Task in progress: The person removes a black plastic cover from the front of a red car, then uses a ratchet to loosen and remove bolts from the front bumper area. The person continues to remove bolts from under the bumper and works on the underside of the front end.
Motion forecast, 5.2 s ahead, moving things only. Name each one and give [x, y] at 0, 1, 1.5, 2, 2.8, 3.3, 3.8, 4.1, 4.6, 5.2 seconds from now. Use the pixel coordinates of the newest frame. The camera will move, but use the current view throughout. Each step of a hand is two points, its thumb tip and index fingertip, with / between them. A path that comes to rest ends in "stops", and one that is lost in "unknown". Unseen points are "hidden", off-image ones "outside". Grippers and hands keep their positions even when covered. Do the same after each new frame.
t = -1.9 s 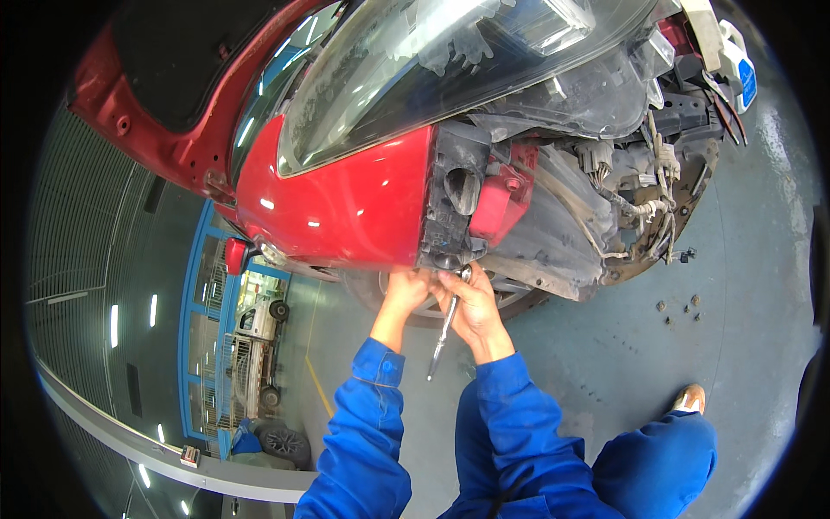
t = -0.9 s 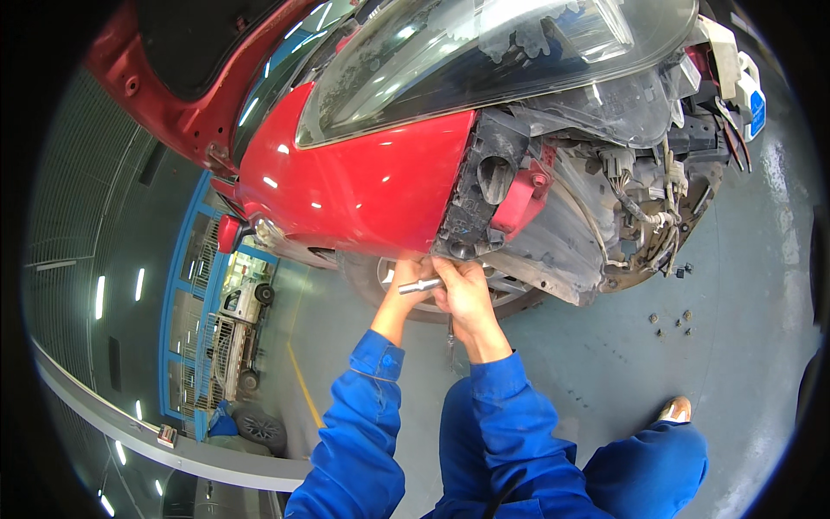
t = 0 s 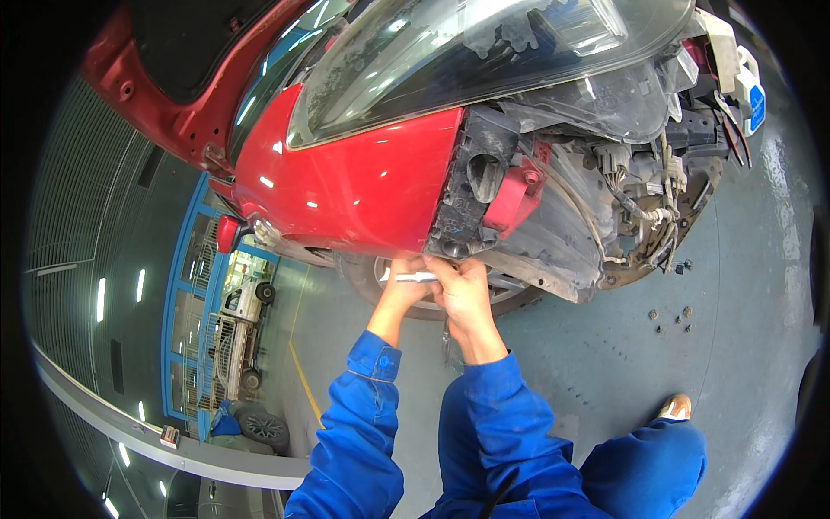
chrome ratchet wrench with socket: [446, 324] [501, 358] [566, 321] [565, 354] [496, 280] [487, 301] [509, 296] [519, 310] [531, 197] [549, 361]
left hand: [437, 259]/[438, 243] [403, 276]/[424, 252] [412, 262]/[420, 254] [421, 260]/[426, 237] [444, 279]/[461, 269] [484, 312]/[490, 310] [510, 314]/[511, 298] [511, 309]/[527, 306] [567, 299]/[579, 293] [485, 283]/[509, 259]
right hand: [427, 260]/[422, 265] [517, 305]/[516, 315] [576, 295]/[565, 304] [570, 317]/[583, 303] [481, 251]/[490, 241] [472, 253]/[481, 252] [500, 254]/[488, 247] [504, 250]/[511, 242] [518, 181]/[516, 159] [542, 357]/[543, 339]

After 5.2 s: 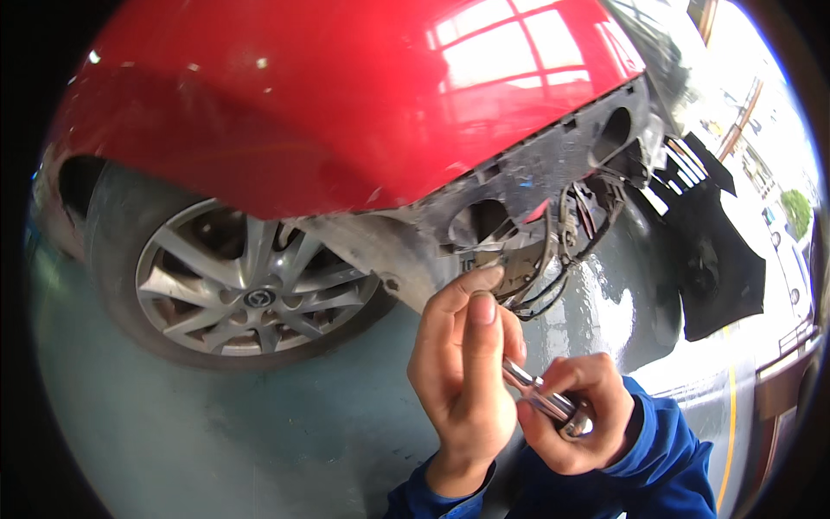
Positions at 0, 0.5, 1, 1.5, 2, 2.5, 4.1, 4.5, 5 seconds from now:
chrome ratchet wrench with socket: [560, 413] [513, 456] [491, 445] [495, 438] [513, 330] [482, 298] [521, 364] [516, 430] [541, 430]
left hand: [472, 309]/[488, 276] [370, 284]/[273, 235] [370, 264]/[287, 212] [337, 268]/[294, 210] [344, 267]/[301, 206] [347, 273]/[307, 211] [304, 240]/[285, 201] [291, 239]/[261, 213] [284, 243]/[220, 217]
right hand: [523, 415]/[550, 386] [515, 458]/[525, 431] [498, 448]/[504, 426] [492, 447]/[500, 419] [473, 325]/[417, 222] [449, 301]/[363, 210] [520, 376]/[505, 355] [515, 453]/[502, 441] [549, 491]/[526, 488]

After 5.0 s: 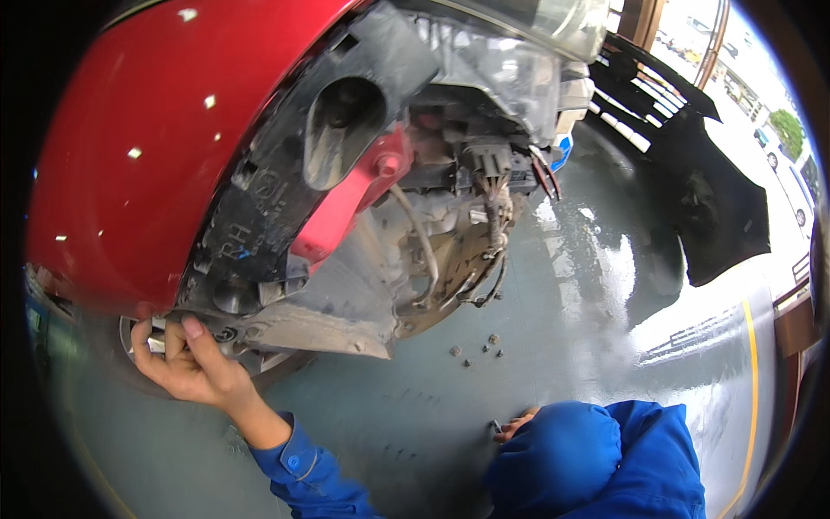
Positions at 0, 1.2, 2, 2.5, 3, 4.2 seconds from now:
chrome ratchet wrench with socket: [498, 428] hidden [583, 277] [583, 277] [583, 277] [687, 380]
bunch of small bolts and clips: [479, 350] [479, 350] [466, 353] [475, 352] [488, 353] [576, 259]
left hand: [179, 315]/[139, 307] [478, 465]/[466, 465] [447, 363]/[447, 360] [456, 359]/[445, 357] [473, 351]/[485, 350] [577, 255]/[575, 258]
right hand: [544, 475]/[523, 472] [594, 386]/[596, 397] [496, 362]/[474, 356] [501, 356]/[498, 354] [495, 360]/[486, 356] [646, 379]/[651, 370]

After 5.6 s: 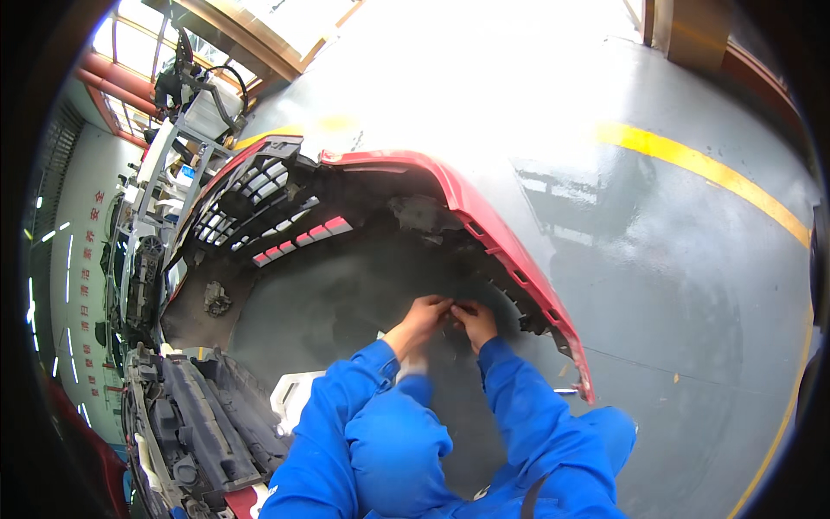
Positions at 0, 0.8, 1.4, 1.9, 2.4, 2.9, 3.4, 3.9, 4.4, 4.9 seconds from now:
left hand: [450, 299]/[455, 302] [470, 280]/[474, 281] [472, 274]/[466, 279] [469, 272]/[465, 279] [469, 273]/[464, 280] [469, 274]/[465, 281] [457, 265]/[459, 272] [467, 263]/[459, 271] stops
right hand: [453, 308]/[453, 304] [482, 299]/[484, 296] [482, 294]/[487, 289] [481, 292]/[478, 295] [483, 291]/[479, 291] [481, 287]/[478, 286] [480, 286]/[479, 289] [480, 286]/[478, 289] [480, 285]/[478, 288] [474, 292]/[480, 276]

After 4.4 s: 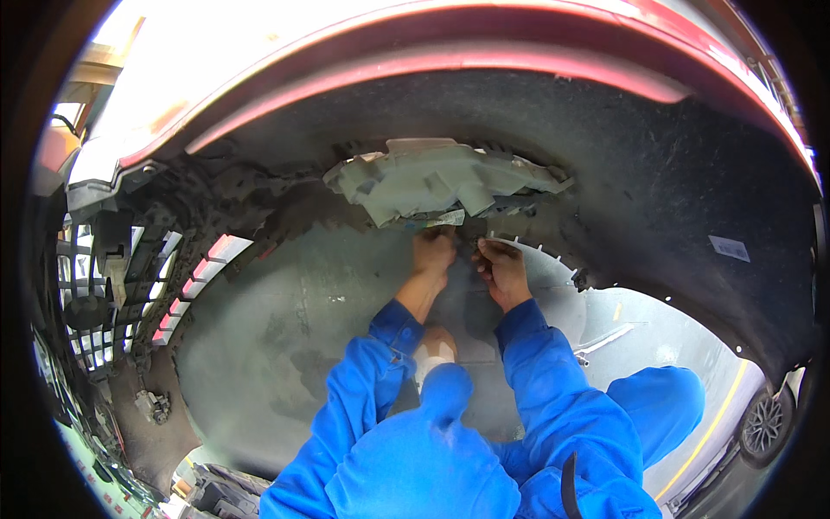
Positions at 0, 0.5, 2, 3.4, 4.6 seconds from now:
right hand: [481, 241]/[478, 245] [482, 255]/[485, 232] [482, 240]/[476, 247] [485, 243]/[474, 253] [486, 246]/[495, 237]

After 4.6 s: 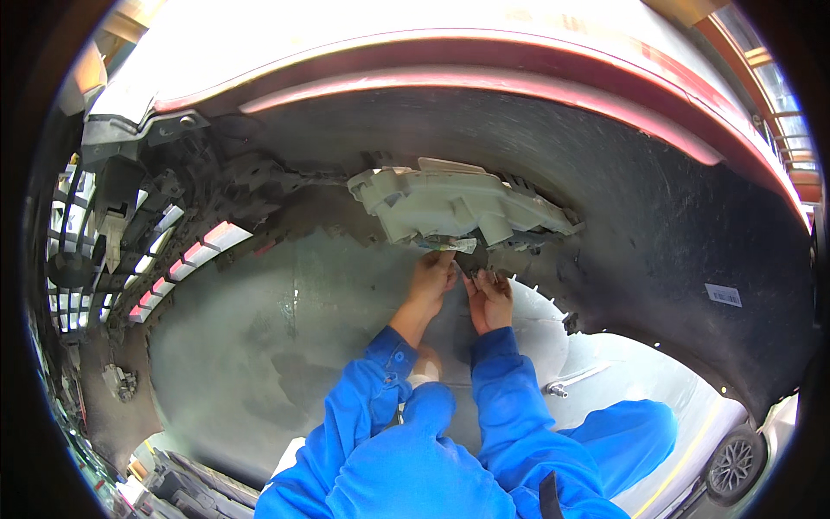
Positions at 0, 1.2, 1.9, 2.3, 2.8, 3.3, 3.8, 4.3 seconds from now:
right hand: [484, 277]/[494, 269] [482, 272]/[487, 261] [479, 274]/[489, 260] [483, 270]/[480, 268] [482, 264]/[462, 271] [476, 263]/[463, 269] [471, 269]/[462, 275] [470, 270]/[464, 277]

